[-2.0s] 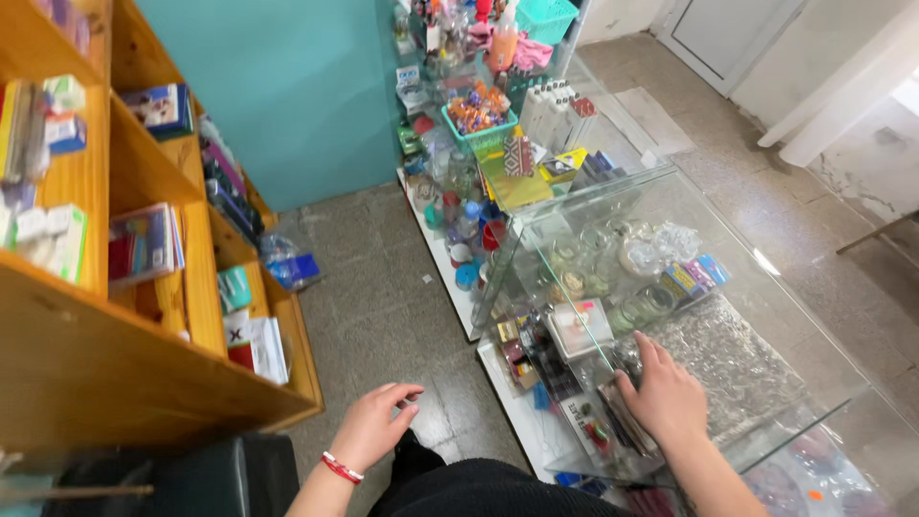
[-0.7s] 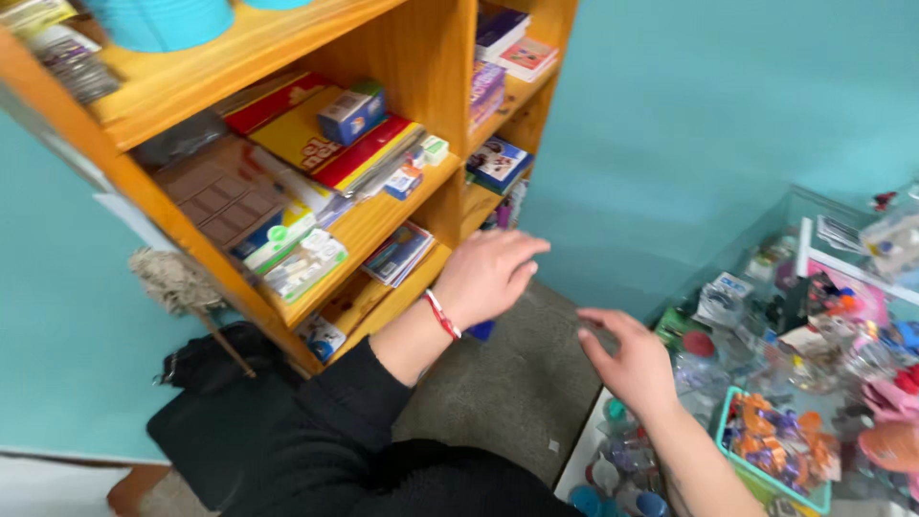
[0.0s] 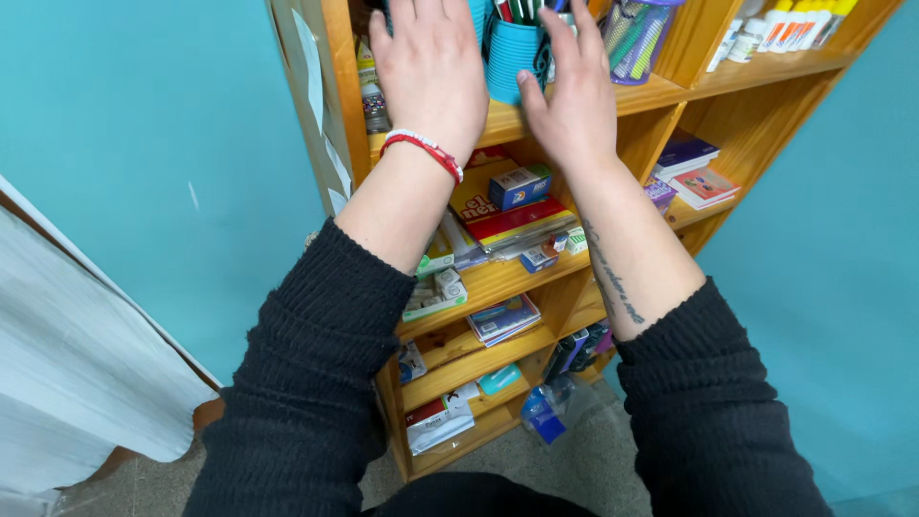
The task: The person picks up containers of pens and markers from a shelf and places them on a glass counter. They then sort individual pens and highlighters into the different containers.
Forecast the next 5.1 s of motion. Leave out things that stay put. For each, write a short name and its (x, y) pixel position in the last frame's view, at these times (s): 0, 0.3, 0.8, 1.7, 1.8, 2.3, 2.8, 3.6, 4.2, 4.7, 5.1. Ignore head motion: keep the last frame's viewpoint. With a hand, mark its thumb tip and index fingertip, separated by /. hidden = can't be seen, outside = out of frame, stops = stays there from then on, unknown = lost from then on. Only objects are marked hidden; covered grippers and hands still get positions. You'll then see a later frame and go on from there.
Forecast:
large turquoise tin can: (474, 17) (477, 20) (575, 79) outside outside outside outside outside outside outside outside
small turquoise tin can: (514, 60) (516, 59) (641, 101) outside outside outside outside hidden hidden hidden hidden
bunch of clear gel pens: hidden hidden (585, 23) outside outside outside outside outside outside outside outside
bunch of white-capped markers: (517, 10) (522, 6) (682, 53) outside outside outside hidden hidden hidden hidden hidden
left hand: (445, 38)/outside (431, 34)/outside (578, 77)/(556, 37) outside outside outside outside outside unknown
right hand: (525, 75)/(544, 14) (527, 61)/(545, 33) (652, 133)/(686, 115) outside outside outside outside unknown

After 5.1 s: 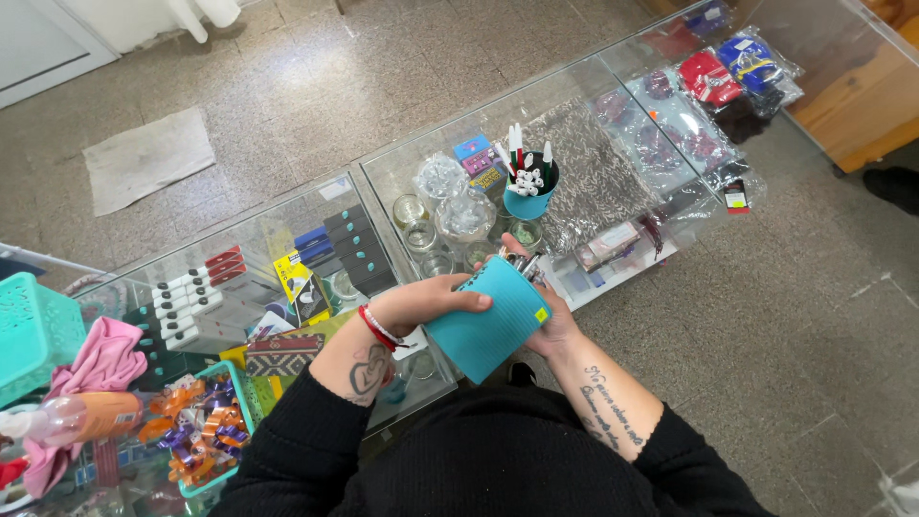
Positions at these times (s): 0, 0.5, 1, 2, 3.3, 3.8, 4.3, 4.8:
large turquoise tin can: (488, 319) (556, 291) (595, 237) (620, 187) (649, 191) (482, 264) (312, 262) (319, 237)
bunch of clear gel pens: (526, 266) (591, 229) (642, 165) (620, 134) (648, 112) stops
left hand: (499, 301)/(498, 291) (558, 260)/(555, 274) (607, 213)/(584, 224) (648, 175)/(582, 165) (672, 221)/(614, 154) (498, 299)/(436, 223) (349, 271)/(263, 273) (358, 249)/(278, 240)
right hand: (531, 285)/(504, 234) (587, 242)/(571, 217) (661, 117)/(664, 107) (618, 99)/(621, 59) (640, 110)/(634, 102) (523, 218)/(509, 205) (449, 293)/(433, 284) (508, 213)/(553, 161)

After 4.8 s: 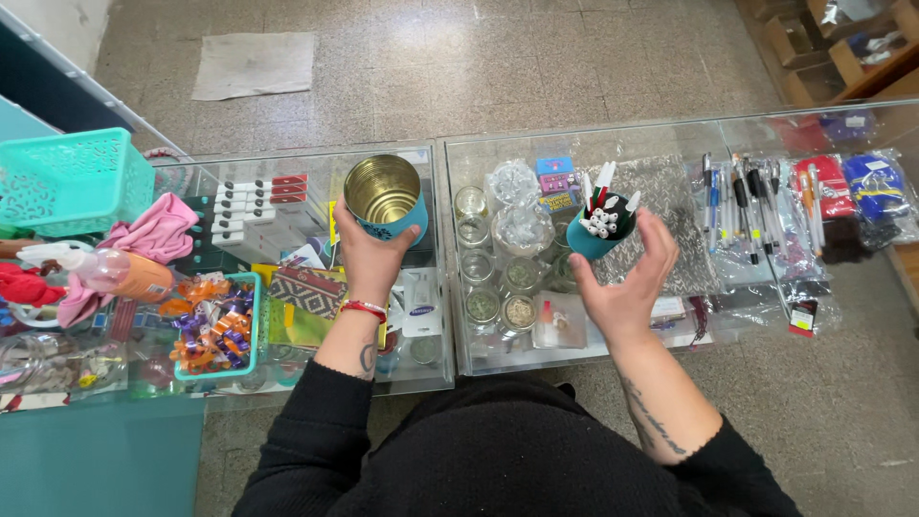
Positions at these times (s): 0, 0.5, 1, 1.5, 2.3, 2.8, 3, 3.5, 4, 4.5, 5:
small turquoise tin can: (597, 230) (591, 232) (585, 246) (665, 259) (676, 217) (682, 218) (685, 215) (689, 213) (694, 212) (700, 212) (705, 210)
bunch of white-capped markers: (605, 208) (600, 210) (600, 208) (734, 212) (800, 184) (789, 185) (782, 192) (771, 205) (774, 207) (766, 211) (802, 209)
left hand: (416, 226)/(347, 190) (455, 252)/(411, 218) (593, 277)/(577, 215) (673, 294)/(663, 238) (686, 243)/(660, 210) (687, 244)/(661, 214) (689, 243)/(662, 212) (689, 243)/(661, 213) (687, 242)/(659, 212) (688, 243)/(660, 212) (690, 253)/(657, 198)
right hand: (574, 251)/(641, 219) (572, 240)/(631, 161) (579, 226)/(602, 205) (712, 198)/(705, 198) (789, 192)/(824, 175) (786, 192)/(828, 165) (788, 190)/(836, 167) (812, 174)/(852, 169) (817, 168)/(858, 167) (819, 173)/(841, 174) (794, 187)/(794, 165)

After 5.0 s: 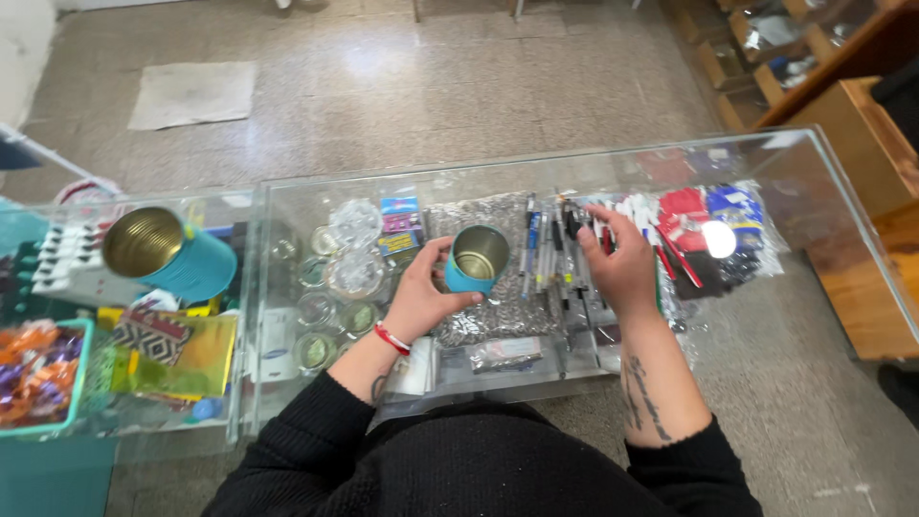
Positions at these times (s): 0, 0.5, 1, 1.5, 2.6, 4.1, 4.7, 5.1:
small turquoise tin can: (475, 260) (292, 310) (109, 348) (105, 343) (103, 361) hidden hidden hidden
left hand: (482, 301)/(457, 243) (359, 334)/(312, 283) (209, 351)/(145, 317) (206, 353)/(160, 309) outside outside unknown
right hand: (581, 232)/(587, 209) (388, 306)/(375, 287) (302, 337)/(297, 316) (299, 330)/(296, 312) outside unknown

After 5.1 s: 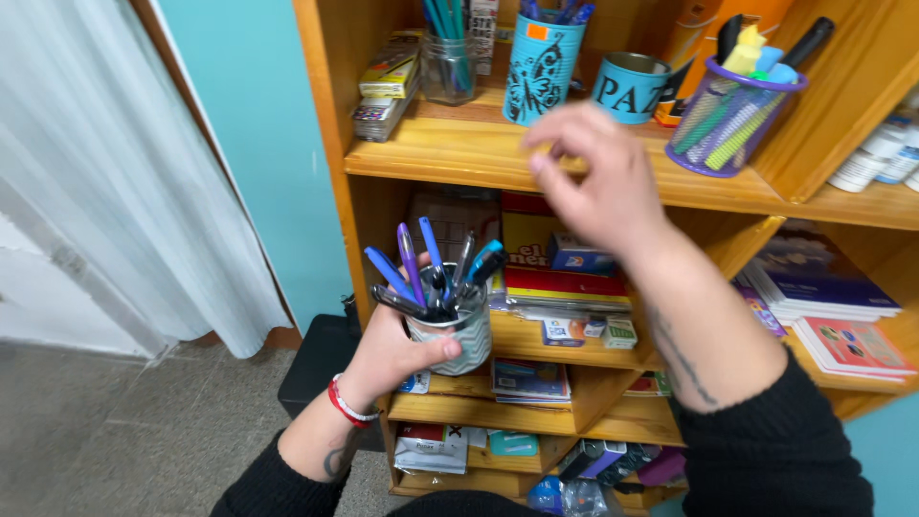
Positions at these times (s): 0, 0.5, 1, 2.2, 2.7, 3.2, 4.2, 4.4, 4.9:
grey chevron-patterned can: (451, 330) (418, 360) (426, 381) (479, 409) (485, 412) (477, 417) (320, 438) outside outside
bunch of blue, purple and black markers: (435, 273) (402, 306) (411, 318) (503, 358) (512, 377) (494, 372) (313, 381) (140, 461) outside
turquoise butterfly can of blue pens: (541, 66) (537, 77) (552, 267) (514, 358) (530, 372) (520, 373) (338, 370) (140, 444) outside
purple mesh cup of highlighters: (729, 116) (729, 116) (729, 116) (729, 116) (729, 116) (725, 119) (513, 214) (344, 312) outside
left hand: (466, 352)/(435, 265) (424, 379)/(408, 291) (395, 403)/(439, 282) (497, 446)/(526, 347) (494, 442)/(535, 363) (481, 435)/(512, 356) (316, 461)/(334, 338) outside/(159, 406) outside
right hand: (532, 160)/(525, 154) (560, 57)/(566, 37) (593, 235)/(586, 227) (514, 339)/(515, 343) (518, 350)/(513, 346) (755, 125)/(772, 81) (547, 224)/(568, 206) (370, 326)/(389, 301) outside

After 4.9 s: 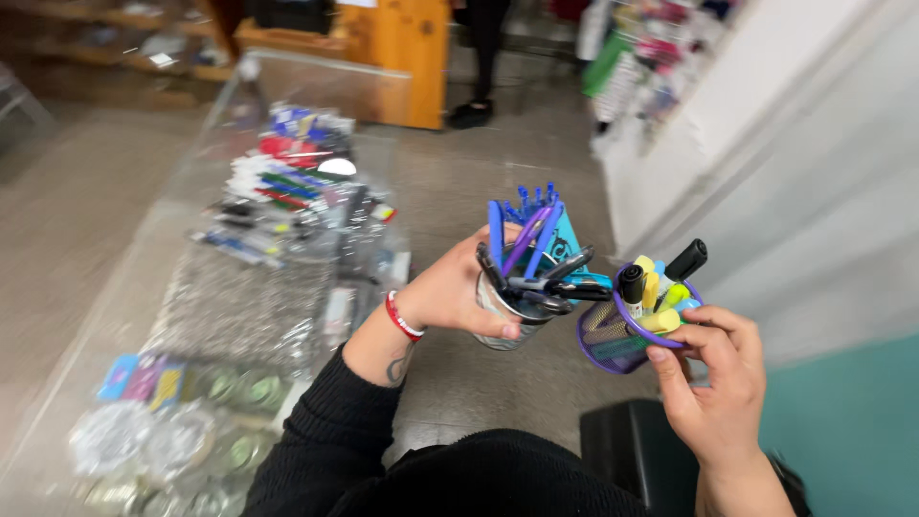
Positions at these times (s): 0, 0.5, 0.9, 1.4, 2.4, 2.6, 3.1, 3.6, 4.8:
grey chevron-patterned can: (510, 306) (313, 314) (245, 420) (253, 445) (259, 425) (255, 427) (264, 433) (328, 363) (265, 233)
bunch of blue, purple and black markers: (531, 261) (302, 281) (216, 398) (225, 432) (244, 403) (255, 396) (264, 388) (314, 320) (287, 137)
turquoise butterfly can of blue pens: (553, 244) (289, 263) (174, 399) (173, 458) (164, 434) stops
purple mesh cup of highlighters: (635, 322) (400, 261) (287, 310) (254, 341) (237, 338) stops
left hand: (518, 333)/(541, 254) (349, 334)/(281, 262) (294, 393)/(185, 405) (298, 418)/(198, 454) (296, 419)/(202, 429) (294, 423)/(204, 424) (296, 428)/(210, 423) (362, 374)/(289, 345) (297, 222)/(224, 232)
right hand: (657, 346)/(670, 336) (418, 261)/(422, 250) (304, 308)/(305, 299) (271, 339)/(270, 332) (304, 419)/(262, 393) (284, 431)/(261, 407) (271, 419)/(256, 408) (284, 352)/(281, 345) (299, 146)/(298, 136)

